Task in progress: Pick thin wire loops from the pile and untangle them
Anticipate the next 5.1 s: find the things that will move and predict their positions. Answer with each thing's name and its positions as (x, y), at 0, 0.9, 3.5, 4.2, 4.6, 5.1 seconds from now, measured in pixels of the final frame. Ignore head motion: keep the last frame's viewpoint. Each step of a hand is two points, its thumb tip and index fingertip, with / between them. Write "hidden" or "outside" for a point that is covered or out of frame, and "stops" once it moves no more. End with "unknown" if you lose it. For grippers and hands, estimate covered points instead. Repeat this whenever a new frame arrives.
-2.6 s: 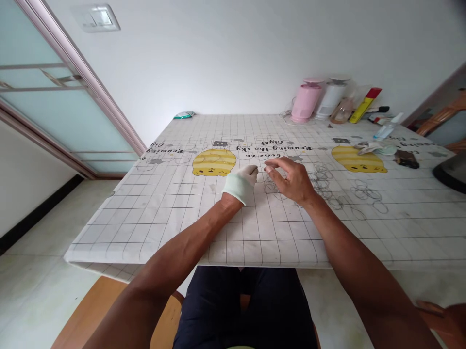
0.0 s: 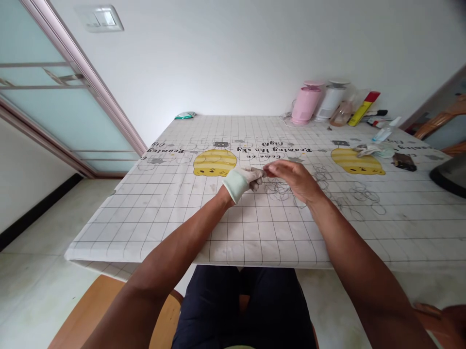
thin wire loop: (264, 174) (265, 176) (264, 168) (259, 170) (250, 176) (257, 170)
left hand: (263, 171)/(264, 176) (272, 177)/(267, 187) (260, 168)/(257, 172) (254, 162)/(249, 174) (247, 175)/(250, 170) (252, 161)/(249, 173)
right hand: (271, 166)/(266, 168) (267, 165)/(264, 167) (272, 163)/(267, 165) (265, 174)/(262, 179) (255, 185)/(250, 188) (264, 175)/(259, 178)

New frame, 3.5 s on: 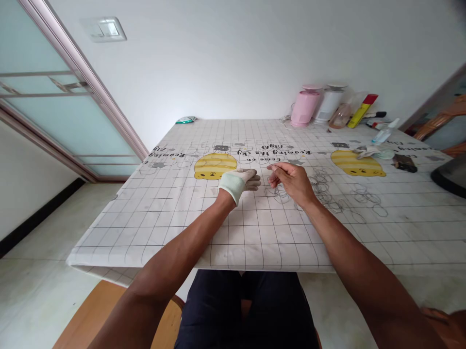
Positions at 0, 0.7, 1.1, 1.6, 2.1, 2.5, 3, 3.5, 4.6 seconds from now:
thin wire loop: (264, 172) (258, 173) (250, 179) (257, 174) (261, 176) (258, 178) (261, 174) (260, 181) (257, 179)
left hand: (260, 172)/(257, 175) (254, 166)/(249, 178) (248, 179)/(250, 174) (252, 165)/(249, 177) (259, 183)/(261, 187) (253, 185)/(256, 185) (256, 169)/(255, 180) (266, 184)/(262, 193) (252, 171)/(251, 161)
right hand: (271, 166)/(267, 169) (264, 178)/(262, 182) (255, 189)/(250, 192) (264, 178)/(259, 182) (273, 176)/(263, 172) (272, 179)/(261, 176) (272, 174)/(264, 174) (264, 180)/(257, 179) unknown

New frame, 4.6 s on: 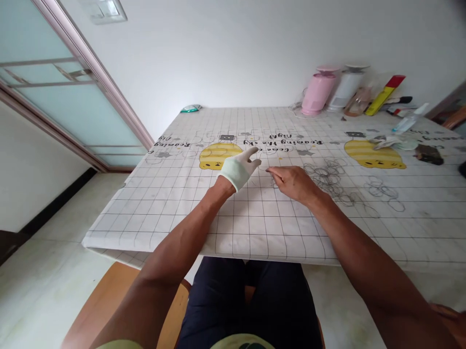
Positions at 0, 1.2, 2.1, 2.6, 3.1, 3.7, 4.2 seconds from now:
thin wire loop: (264, 169) (267, 165) (272, 172) (270, 174) (261, 169) (171, 179) hidden
left hand: (259, 161)/(258, 150) (258, 156)/(261, 159) (273, 175)/(271, 181) (269, 171)/(268, 178) (260, 166)/(257, 171) (169, 175)/(162, 179) unknown

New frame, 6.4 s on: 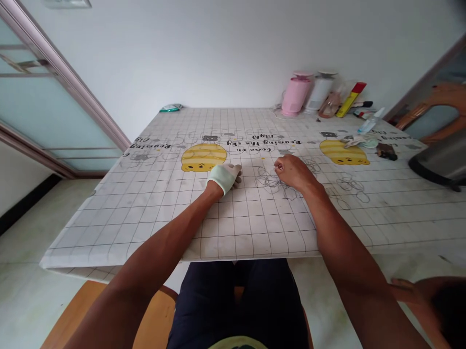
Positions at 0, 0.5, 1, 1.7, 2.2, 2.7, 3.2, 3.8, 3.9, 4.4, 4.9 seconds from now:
thin wire loop: (279, 172) (283, 159) (279, 157) (256, 165) (245, 172) (250, 173) (246, 177) (247, 175) (250, 173) stops
right hand: (277, 169)/(275, 170) (285, 162)/(281, 163) (282, 154)/(279, 154) (258, 162)/(259, 164) (245, 175)/(247, 171) (254, 173)/(256, 176) (252, 177)/(251, 183) (264, 168)/(260, 167) (258, 166)/(255, 167) (250, 171)/(250, 176) (252, 166)/(253, 171)

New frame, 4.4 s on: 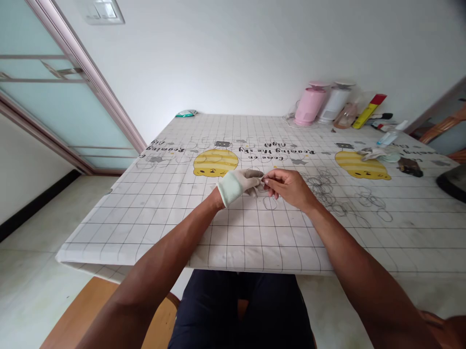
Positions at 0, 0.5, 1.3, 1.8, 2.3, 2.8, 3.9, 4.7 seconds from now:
left hand: (259, 181)/(266, 179) (261, 182)/(265, 173) (254, 170)/(258, 169) (254, 180)/(258, 178) (254, 176)/(257, 177) (252, 173)/(256, 180) unknown
right hand: (263, 180)/(263, 184) (265, 175)/(266, 180) (264, 183)/(262, 190) (258, 183)/(258, 186) (264, 181)/(263, 186) (272, 170)/(267, 170) (265, 174)/(273, 187) (270, 169)/(272, 181)

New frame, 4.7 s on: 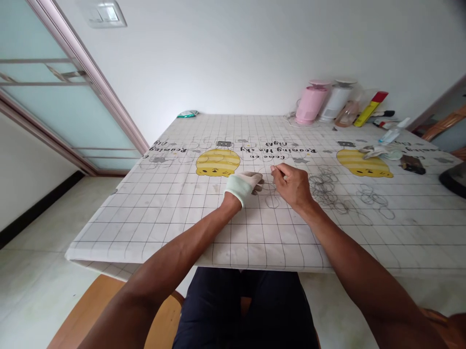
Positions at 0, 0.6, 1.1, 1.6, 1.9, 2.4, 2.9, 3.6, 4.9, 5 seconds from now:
thin wire loop: (267, 177) (264, 177) (262, 179) (261, 181) (267, 178) (260, 177) (254, 181) (261, 176) (256, 174) (257, 173)
left hand: (260, 175)/(264, 178) (262, 177)/(263, 185) (258, 179)/(257, 190) unknown
right hand: (272, 167)/(274, 180) (266, 175)/(264, 180) (264, 176)/(265, 185) (265, 178)/(263, 181) (278, 164)/(275, 168) (264, 176)/(263, 181) (250, 186)/(256, 192) (266, 173)/(263, 185) (264, 170)/(260, 174) (265, 167)/(261, 172)

